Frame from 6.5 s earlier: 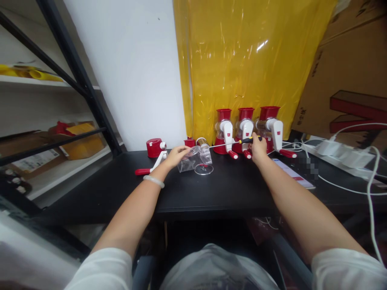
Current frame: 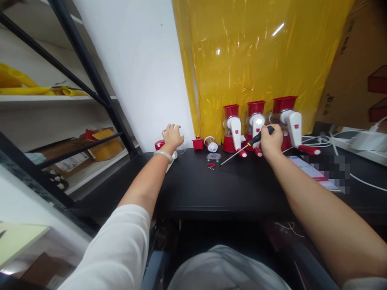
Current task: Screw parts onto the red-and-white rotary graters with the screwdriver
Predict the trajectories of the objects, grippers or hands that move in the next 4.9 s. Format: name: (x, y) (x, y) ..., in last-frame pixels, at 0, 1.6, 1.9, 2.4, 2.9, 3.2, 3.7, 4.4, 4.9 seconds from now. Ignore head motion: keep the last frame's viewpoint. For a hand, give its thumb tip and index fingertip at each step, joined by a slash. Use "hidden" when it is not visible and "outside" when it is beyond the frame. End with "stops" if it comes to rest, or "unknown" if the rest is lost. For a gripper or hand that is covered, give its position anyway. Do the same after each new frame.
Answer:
black and yellow screwdriver: (249, 144) hidden (251, 142) (238, 142) (224, 168) (222, 170) (222, 173) stops
small clear plastic cover: (213, 157) (213, 157) (213, 157) (215, 157) (208, 157) (208, 159) (212, 157) (189, 149) (185, 163)
left hand: (183, 136)/(181, 129) (200, 146)/(198, 138) (207, 145)/(207, 138) (214, 160)/(220, 159) (209, 150)/(211, 151) (207, 152)/(209, 153) (208, 151)/(209, 151) (187, 149)/(190, 148) (179, 167)/(183, 165)

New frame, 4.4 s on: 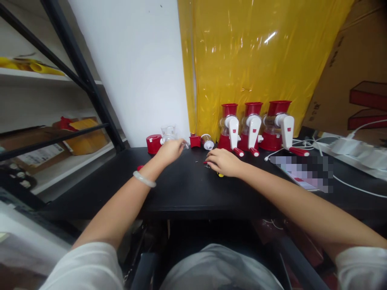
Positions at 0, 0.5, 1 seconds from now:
small clear plastic cover: (185, 145) (180, 159) (173, 160)
left hand: (183, 145)/(186, 144) (174, 164)/(177, 161) (164, 160)/(160, 156)
right hand: (207, 162)/(206, 162) (198, 165)/(202, 165) (180, 164)/(180, 163)

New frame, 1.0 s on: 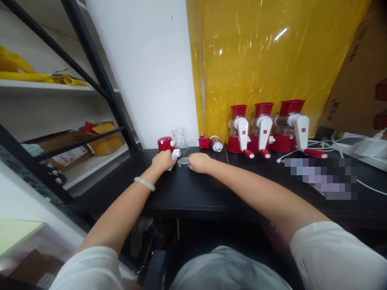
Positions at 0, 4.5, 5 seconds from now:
red-and-white rotary grater: (292, 126) (315, 95) (317, 80)
red-and-white rotary grater: (239, 129) (251, 126) (254, 127)
red-and-white rotary grater: (263, 127) (263, 127) (272, 128)
left hand: (174, 160)/(171, 157) (254, 140)/(244, 130) unknown
right hand: (189, 165)/(189, 164) (304, 98)/(338, 86) unknown

